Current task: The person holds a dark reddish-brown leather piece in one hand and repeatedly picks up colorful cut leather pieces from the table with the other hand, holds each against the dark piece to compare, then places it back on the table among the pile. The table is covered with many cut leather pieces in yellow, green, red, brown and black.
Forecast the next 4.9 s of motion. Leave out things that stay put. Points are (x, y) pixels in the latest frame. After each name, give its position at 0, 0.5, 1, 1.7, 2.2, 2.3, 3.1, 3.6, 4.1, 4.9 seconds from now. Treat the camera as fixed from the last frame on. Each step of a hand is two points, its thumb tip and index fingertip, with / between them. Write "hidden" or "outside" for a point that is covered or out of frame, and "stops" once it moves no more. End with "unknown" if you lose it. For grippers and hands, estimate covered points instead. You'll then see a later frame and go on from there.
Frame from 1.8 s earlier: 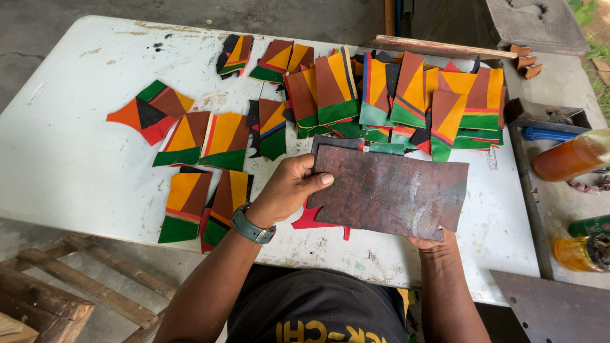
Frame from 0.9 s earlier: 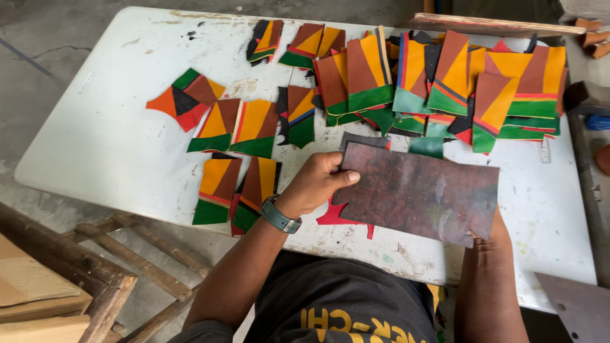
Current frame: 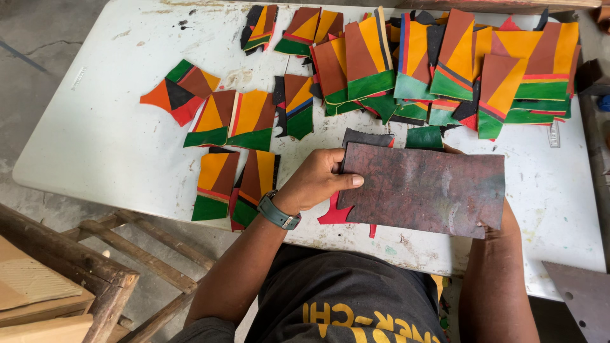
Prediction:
green, brown and yellow leather piece: (424, 139) (420, 137) hidden hidden hidden hidden (399, 221) (415, 137) (412, 141) (407, 143)

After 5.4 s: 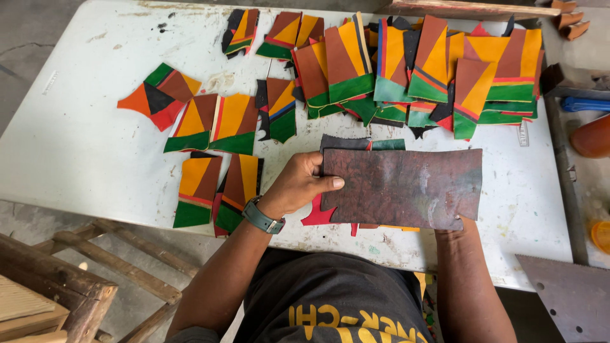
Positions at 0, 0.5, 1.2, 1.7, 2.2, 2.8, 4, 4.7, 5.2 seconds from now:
dark reddish-brown leather sheet: (400, 188) (400, 190) (401, 190) (403, 190) (401, 191) (404, 190) (417, 180) (467, 199) (467, 199)
black and red leather piece: (344, 142) (344, 143) (345, 144) (346, 142) (344, 145) (348, 144) (325, 187) (325, 183) (345, 194)
green, brown and yellow leather piece: (388, 145) (387, 147) (389, 146) (389, 146) (388, 147) (391, 147) (367, 213) (359, 187) (390, 208)
left hand: (342, 183)/(343, 171) (340, 184)/(337, 177) (341, 184)/(345, 171) (341, 184)/(345, 171) (341, 185)/(344, 175) (343, 184)/(347, 172) (331, 186)/(328, 176) (333, 185)/(337, 172) (362, 195)/(366, 179)
right hand: (455, 167)/(435, 151) (453, 170)/(433, 155) (456, 169)/(436, 153) (457, 169)/(435, 152) (457, 169)/(434, 152) (456, 169)/(432, 151) (464, 167)/(470, 143) (364, 187)/(365, 149) (383, 200)/(377, 182)

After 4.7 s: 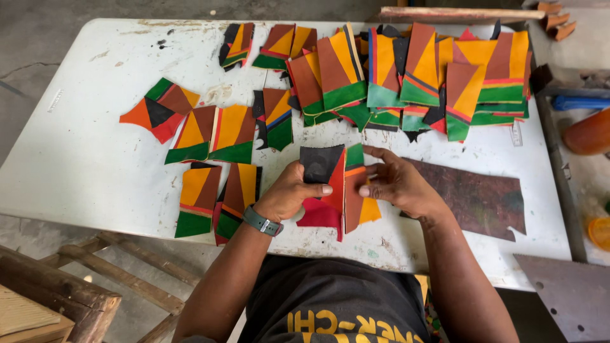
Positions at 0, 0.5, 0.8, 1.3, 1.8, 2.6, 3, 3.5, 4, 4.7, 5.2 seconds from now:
black and red leather piece: (324, 189) (342, 199) (340, 202) (339, 199) (337, 203) (341, 205) (340, 196) (340, 199) (343, 198) (352, 182) (346, 202)
green, brown and yellow leather piece: (358, 191) (389, 211) (379, 210) (383, 209) (375, 218) (376, 216) (378, 207) (377, 207) (379, 207) (375, 191) (377, 204)
left hand: (332, 190)/(335, 178) (360, 199)/(363, 183) (356, 202)/(363, 181) (354, 204)/(353, 181) (354, 190)/(350, 179) (356, 197)/(350, 182) (358, 180)/(357, 168) (358, 185)/(356, 176) (362, 175)/(360, 173) (360, 174)/(359, 170) (354, 181)/(349, 166)
right hand: (362, 191)/(362, 154) (382, 204)/(375, 186) (376, 205)/(370, 190) (374, 203)/(370, 187) (370, 208)/(377, 200) (365, 206)/(364, 190) (375, 187)/(376, 177) (372, 185)/(378, 183) (372, 181)/(377, 175) (370, 175)/(372, 173) (370, 190)/(370, 183)

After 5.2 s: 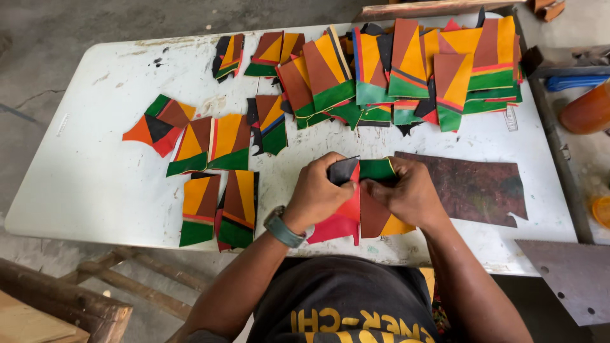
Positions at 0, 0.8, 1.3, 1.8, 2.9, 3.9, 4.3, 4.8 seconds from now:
black and red leather piece: (345, 201) (353, 175) (347, 157) (357, 148) (361, 141) (369, 142) (352, 154) (365, 161)
green, brown and yellow leather piece: (378, 200) (388, 178) (398, 158) (409, 145) (410, 140) (414, 146) (402, 154) (406, 165)
left hand: (351, 180)/(346, 165) (356, 187)/(347, 176) (348, 189)/(354, 188) (371, 182)/(369, 173) (370, 190)/(366, 163) (370, 182)/(366, 162) (364, 195)/(367, 176) (361, 191)/(368, 182)
right hand: (369, 187)/(368, 180) (377, 194)/(374, 178) (448, 188)/(415, 152) (395, 183)/(391, 177) (393, 184)/(389, 177) (385, 191)/(387, 182) (381, 194)/(381, 186) (406, 188)/(397, 169)

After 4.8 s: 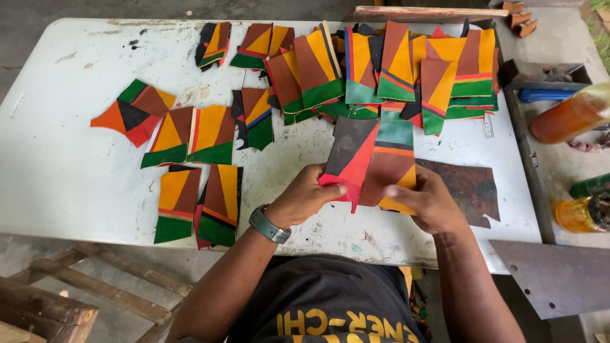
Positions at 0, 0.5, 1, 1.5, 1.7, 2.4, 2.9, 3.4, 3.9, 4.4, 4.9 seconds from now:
black and red leather piece: (350, 160) (343, 158) (324, 187) (337, 194) (325, 188) stops
green, brown and yellow leather piece: (390, 166) (383, 165) (364, 188) (361, 203) (358, 187) (352, 178) (353, 176) (354, 177) (354, 175) (355, 177) (358, 179)
left hand: (345, 190)/(352, 181) (345, 183)/(346, 172) (341, 175)/(343, 160) (353, 170)/(352, 163) (331, 154)/(330, 144) (326, 209)/(313, 162) (328, 209)/(319, 163) stops
right hand: (389, 189)/(381, 169) (366, 190)/(366, 176) (352, 212)/(350, 197) (360, 169)/(359, 171) (355, 159)/(362, 143) (342, 227)/(352, 184) (342, 219)/(350, 176) (347, 221)/(352, 177) (341, 212)/(346, 171) (350, 231)/(353, 183) (372, 253)/(368, 211)

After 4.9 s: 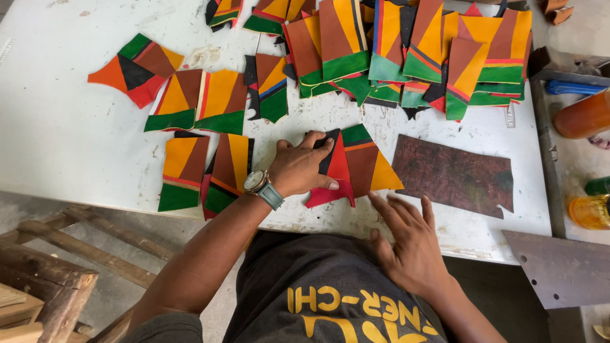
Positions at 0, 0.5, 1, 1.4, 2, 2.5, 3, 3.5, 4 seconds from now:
right hand: (377, 237)/(376, 194) (351, 202)/(352, 172) (347, 198)/(346, 168) (342, 196)/(344, 164) (355, 174)/(353, 174) (358, 177)/(354, 175) (355, 235)/(353, 204) (340, 183)/(349, 156) (341, 193)/(350, 160)

